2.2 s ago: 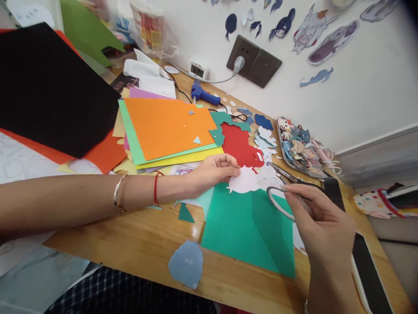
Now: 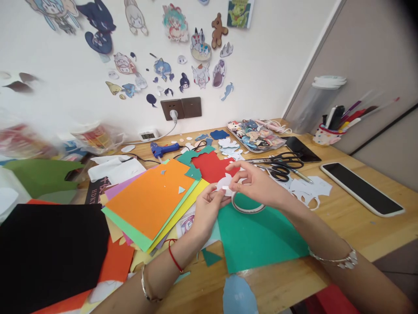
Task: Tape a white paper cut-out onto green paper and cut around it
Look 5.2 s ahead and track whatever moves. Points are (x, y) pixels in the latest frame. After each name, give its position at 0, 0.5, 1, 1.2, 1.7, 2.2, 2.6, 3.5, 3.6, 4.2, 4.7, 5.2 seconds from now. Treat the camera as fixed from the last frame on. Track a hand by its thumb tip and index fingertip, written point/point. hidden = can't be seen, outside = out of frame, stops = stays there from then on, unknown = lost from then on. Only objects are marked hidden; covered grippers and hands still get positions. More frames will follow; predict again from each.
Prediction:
white paper cut-out: (226, 185) (227, 185) (224, 185) (223, 185) (224, 187) (220, 191) (217, 190) (229, 193) (229, 193) (228, 193) (224, 191) (222, 194)
left hand: (229, 187)/(224, 187) (229, 188)/(229, 192) (222, 186)/(226, 190) (219, 185)/(225, 188) (220, 186)/(226, 189) (227, 189)/(227, 197) (222, 184)/(223, 192) (228, 192)/(236, 200) (228, 191)/(237, 197) (228, 190)/(231, 205) (221, 185)/(226, 195) (225, 187)/(226, 196)
right hand: (232, 186)/(227, 172) (231, 183)/(228, 173) (226, 185)/(228, 180) (229, 182)/(229, 177) (232, 184)/(231, 186) (229, 189)/(230, 191) (229, 189)/(227, 193) (239, 188)/(233, 161) (238, 188)/(231, 162) (233, 191)/(228, 174) (230, 187)/(229, 187) (229, 188)/(230, 190)

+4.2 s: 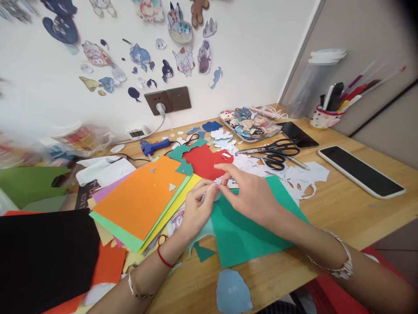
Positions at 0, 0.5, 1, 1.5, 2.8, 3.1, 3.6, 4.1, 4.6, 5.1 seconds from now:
white paper cut-out: (217, 188) (213, 186) (212, 189) (205, 185) (211, 179) stops
left hand: (217, 185)/(221, 199) (209, 180)/(215, 189) (214, 181)/(216, 190) (204, 174)/(207, 182) (215, 181)/(213, 179) (216, 183)/(215, 179) (214, 180)/(216, 182) (209, 179)/(213, 184) (205, 176)/(209, 177) (198, 172)/(203, 175)
right hand: (222, 184)/(216, 168) (219, 181)/(218, 181) (219, 182)/(220, 183) (222, 180)/(218, 181) (218, 177)/(220, 165) (219, 178)/(221, 168) (219, 179)/(219, 169) (215, 184)/(209, 177) (212, 195)/(201, 194) (234, 184)/(218, 173)

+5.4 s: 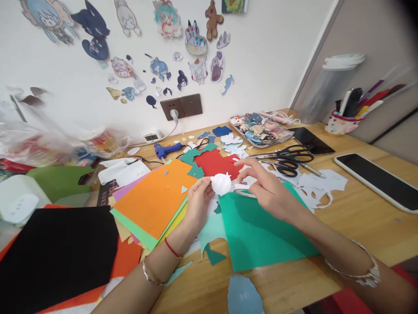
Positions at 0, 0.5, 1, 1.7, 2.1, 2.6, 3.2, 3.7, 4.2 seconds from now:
white paper cut-out: (221, 184) (221, 187) (229, 193) (230, 180) (226, 181) (228, 187) stops
thin roll of white tape: (247, 193) (248, 185) (254, 183) (263, 180) stops
left hand: (209, 175)/(213, 179) (211, 176)/(215, 180) (219, 181)/(222, 186) (230, 186)/(231, 198) (229, 188)/(232, 202) (231, 194)/(231, 208) stops
right hand: (252, 186)/(236, 167) (244, 190)/(238, 187) (248, 180)/(240, 173) (236, 179)/(237, 180) (233, 186)/(231, 185) (234, 189)/(236, 191) (234, 190)/(236, 194) (236, 189)/(238, 195) (234, 191)/(234, 194)

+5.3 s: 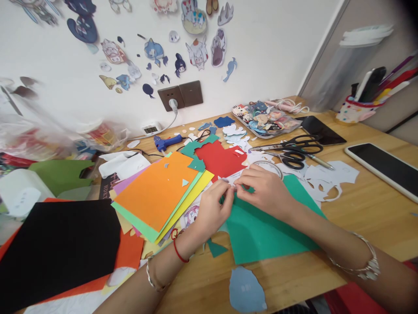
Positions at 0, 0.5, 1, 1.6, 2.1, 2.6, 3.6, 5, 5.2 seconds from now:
left hand: (233, 188)/(235, 199) (233, 188)/(234, 199) (233, 188)/(234, 200) (224, 176)/(228, 177) (225, 175)/(226, 181) (223, 173)/(226, 175) (232, 181)/(233, 182) (221, 174)/(221, 175) (227, 177)/(227, 180)
right hand: (238, 183)/(241, 191) (238, 185)/(240, 191) (240, 180)/(241, 186) (249, 169)/(247, 174) (248, 169)/(245, 173) (265, 154)/(257, 146) (234, 178)/(231, 179) (258, 160)/(247, 155) (241, 171)/(235, 165)

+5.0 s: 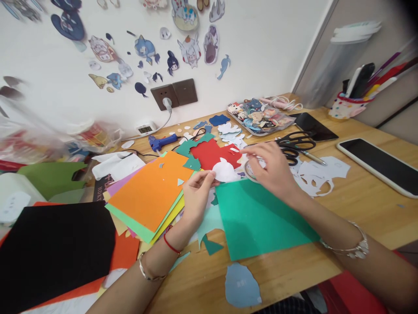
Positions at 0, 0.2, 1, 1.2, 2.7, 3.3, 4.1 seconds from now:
white paper cut-out: (224, 171) (229, 176) (227, 183) (228, 184) (230, 184) (229, 189) (231, 191)
left hand: (215, 172)/(215, 174) (221, 176)/(221, 178) (224, 178)/(226, 181) (225, 181)/(228, 183) (224, 179)/(227, 182) (225, 183)/(228, 185) (226, 185)/(230, 188)
right hand: (251, 157)/(241, 153) (235, 169)/(229, 163) (229, 177)/(227, 176) (228, 178)/(226, 179) (231, 175)/(228, 178) (228, 180)/(226, 181) (230, 179)/(230, 183)

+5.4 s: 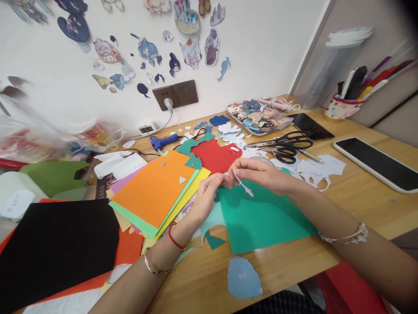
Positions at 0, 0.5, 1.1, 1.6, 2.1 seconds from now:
white paper cut-out: (244, 187) (238, 178) (234, 190) stops
left hand: (222, 174)/(233, 185) (217, 170)/(221, 176) (217, 171)/(218, 172) (225, 181)/(224, 181) (227, 195)/(229, 180)
right hand: (235, 172)/(236, 178) (238, 166)/(240, 173) (232, 177)/(235, 184) (233, 182)/(235, 185) (231, 179)/(233, 174)

